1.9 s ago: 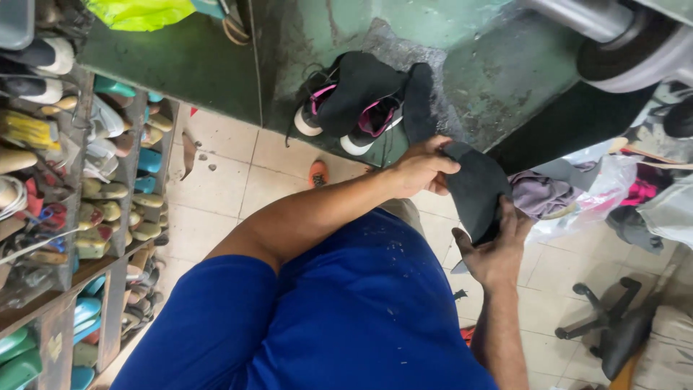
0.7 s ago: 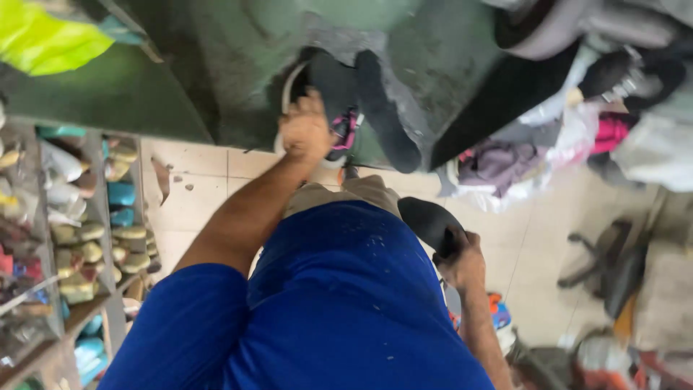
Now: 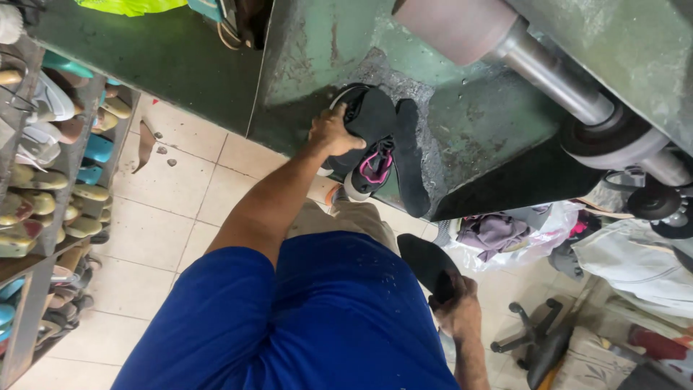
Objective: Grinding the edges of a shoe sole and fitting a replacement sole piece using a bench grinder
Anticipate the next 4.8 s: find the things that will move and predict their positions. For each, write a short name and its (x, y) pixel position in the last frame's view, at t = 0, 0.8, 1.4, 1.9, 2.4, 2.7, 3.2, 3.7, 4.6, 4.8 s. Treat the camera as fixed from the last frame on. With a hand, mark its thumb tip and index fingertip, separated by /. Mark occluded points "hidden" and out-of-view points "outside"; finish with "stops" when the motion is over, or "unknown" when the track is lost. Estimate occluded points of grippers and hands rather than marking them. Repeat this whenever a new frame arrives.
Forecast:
black rubber sole piece: (430, 266) (434, 246) (407, 280) (386, 292) (406, 274) (415, 266) (408, 287) (440, 273) (514, 218) (537, 203)
tan leather piece: hidden hidden hidden hidden hidden (359, 98) (343, 108) (358, 145) (491, 173) (507, 153)
black and pink sneaker: (340, 121) (372, 169) (385, 155) stops
black and pink sneaker: (371, 167) (415, 174) (425, 186) stops
black rubber sole piece: (365, 125) (394, 143) (412, 138) stops
left hand: (365, 145)/(341, 102) (380, 106)/(361, 102) (372, 93)/(380, 82) (383, 91)/(392, 85) (370, 63)/(362, 58) (338, 105)/(336, 94) (334, 119)/(328, 84) (335, 154)/(331, 115) (487, 188)/(503, 168) (497, 151)/(513, 148)
right hand: (434, 301)/(447, 270) (435, 276)/(449, 245) (396, 305)/(418, 287) (372, 317)/(400, 302) (393, 303)/(421, 281) (404, 297)/(431, 271) (393, 318)/(424, 294) (434, 301)/(467, 276) (505, 261)/(535, 226) (531, 249)/(566, 214)

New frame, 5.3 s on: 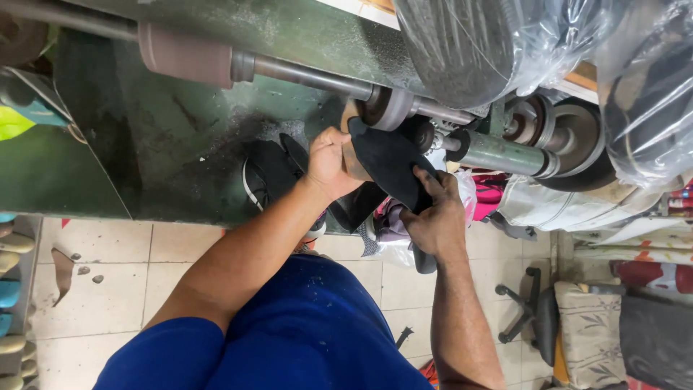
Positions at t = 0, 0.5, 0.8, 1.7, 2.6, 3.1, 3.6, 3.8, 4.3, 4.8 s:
black rubber sole piece: (397, 168) (396, 167) (400, 175) (396, 178) (393, 177) (390, 171) (399, 175) (398, 173) (398, 172) (388, 179)
tan leather piece: (353, 143) (352, 139) (355, 147) (353, 148) (352, 147) (343, 133) (358, 137) (359, 134) (357, 132) (345, 137)
left hand: (349, 137)/(369, 121) (340, 124)/(363, 112) (341, 133)/(370, 125) (324, 114)/(378, 117) (324, 113)/(376, 111) (306, 108)/(360, 104) (328, 112)/(378, 106) (332, 108)/(378, 98) (329, 105)/(375, 96) (315, 122)/(358, 116)
right hand: (407, 212)/(415, 169) (403, 205)/(413, 167) (404, 218)/(418, 180) (393, 222)/(412, 184) (393, 222)/(409, 183) (401, 218)/(410, 178) (397, 221)/(414, 185) (393, 215)/(414, 180) (391, 215)/(412, 179) (388, 229)/(406, 190)

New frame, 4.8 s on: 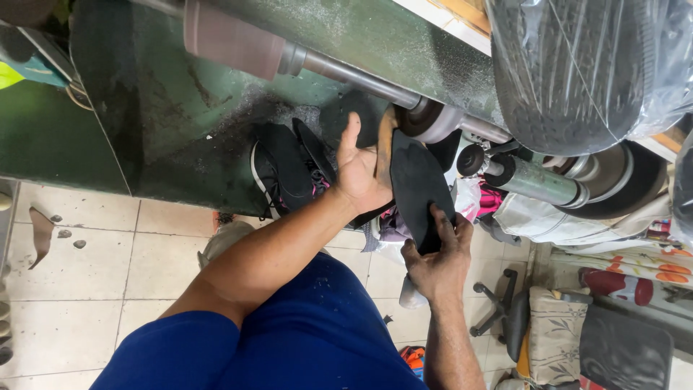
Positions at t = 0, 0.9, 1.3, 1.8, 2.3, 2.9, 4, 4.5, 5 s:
black rubber sole piece: (421, 195) (430, 183) (428, 185) (431, 191) (414, 187) (418, 192) (411, 181) (404, 195) (368, 240)
tan leather piece: (384, 146) (397, 138) (393, 137) (396, 146) (374, 137) (378, 141) (369, 131) (388, 122) (225, 138)
left hand: (354, 126)/(401, 126) (372, 108)/(418, 104) (366, 111)/(417, 110) (370, 124)/(418, 126) (339, 113)/(395, 119) (345, 118)/(402, 128) (337, 107)/(391, 112) (351, 107)/(395, 114) (222, 170)/(198, 151)
right hand: (411, 243)/(435, 206) (413, 224)/(440, 190) (411, 223)/(437, 190) (414, 235)/(441, 199) (408, 235)/(428, 196) (413, 239)/(433, 199) (399, 226)/(421, 188) (403, 247)/(421, 206) (383, 275)/(391, 237)

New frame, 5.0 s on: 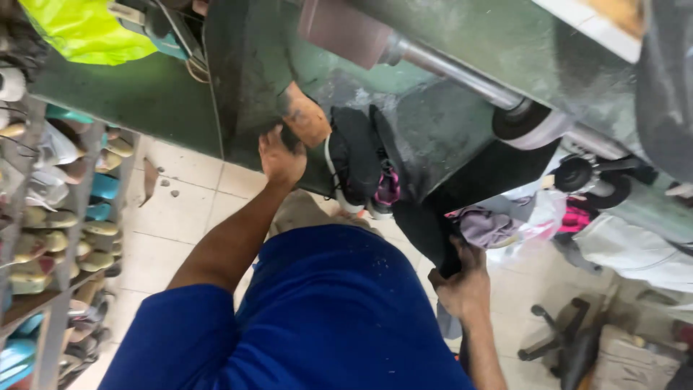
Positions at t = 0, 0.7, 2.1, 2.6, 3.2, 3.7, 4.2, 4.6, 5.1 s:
black rubber sole piece: (428, 235) (408, 236) (478, 204) (451, 178) (377, 191) (413, 174) (446, 148) (471, 136) (468, 131)
tan leather piece: (304, 115) (304, 114) (463, 134) (472, 107) (447, 169) (455, 162) (503, 144) (519, 140) (507, 134)
left hand: (297, 145)/(279, 125) (287, 99)/(274, 101) (468, 173)/(486, 156) (463, 154)/(466, 140) (406, 182)/(426, 139) (400, 221)/(434, 157) (413, 188)/(449, 142) (451, 175)/(475, 126) (455, 172)/(477, 118)
right hand: (437, 273)/(452, 236) (401, 277)/(430, 245) (451, 241)/(502, 220) (464, 199)/(506, 192) (426, 185)/(432, 181) (439, 178)/(446, 177) (483, 156)/(490, 162) (482, 145)/(495, 128) (469, 140)/(482, 120)

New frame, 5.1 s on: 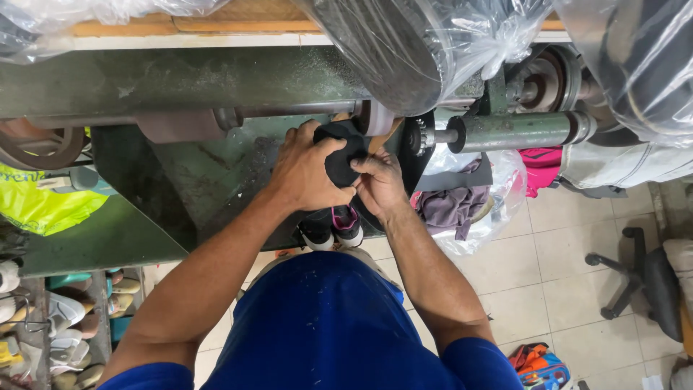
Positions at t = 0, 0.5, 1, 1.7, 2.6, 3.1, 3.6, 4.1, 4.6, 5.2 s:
black rubber sole piece: (343, 154) (346, 153) (349, 164) (347, 165) (343, 155) (349, 181) (358, 188) (404, 193) (412, 194) (416, 192)
tan leather piece: (378, 140) (377, 142) (384, 144) (385, 143) (376, 143) (382, 150) (322, 135) (342, 135) (357, 137) (366, 136)
left hand: (351, 191)/(343, 141) (355, 187)/(344, 141) (360, 197)/(351, 150) (357, 204)/(348, 154) (354, 190)/(349, 141) (354, 218)/(339, 162) (345, 165)/(332, 153) (374, 161)/(367, 158) (387, 166)/(391, 152) (394, 168)/(400, 153)
right hand: (351, 160)/(352, 139) (352, 160)/(352, 136) (355, 176)/(359, 149) (352, 178)/(355, 149) (349, 156)/(348, 143) (351, 187)/(356, 163) (369, 207)/(388, 178) (425, 207)/(436, 188) (426, 200)/(438, 182) (421, 195)/(436, 177)

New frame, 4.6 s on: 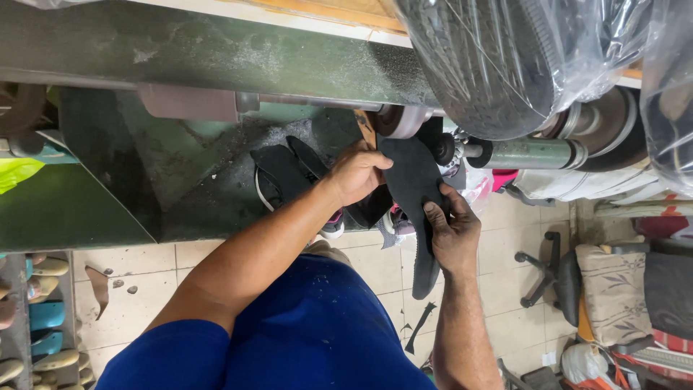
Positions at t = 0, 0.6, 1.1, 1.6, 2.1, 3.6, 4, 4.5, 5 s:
tan leather piece: (366, 131) (370, 130) (374, 129) (356, 138) (368, 149) (363, 151) (371, 148) (359, 136) (370, 129)
left hand: (393, 165)/(398, 150) (395, 166)/(402, 152) (399, 165)/(404, 147) (386, 166)/(385, 157) (393, 171)/(392, 158) (385, 168)/(381, 161) (389, 167)/(384, 162) (380, 162)/(378, 151) (395, 161)/(391, 152)
right hand: (432, 203)/(443, 186) (429, 198)/(443, 182) (428, 195)/(442, 180) (388, 241)/(430, 189) (403, 233)/(436, 192) (405, 238)/(432, 196) (402, 236)/(433, 198) (387, 227)/(421, 190) (394, 222)/(433, 185)

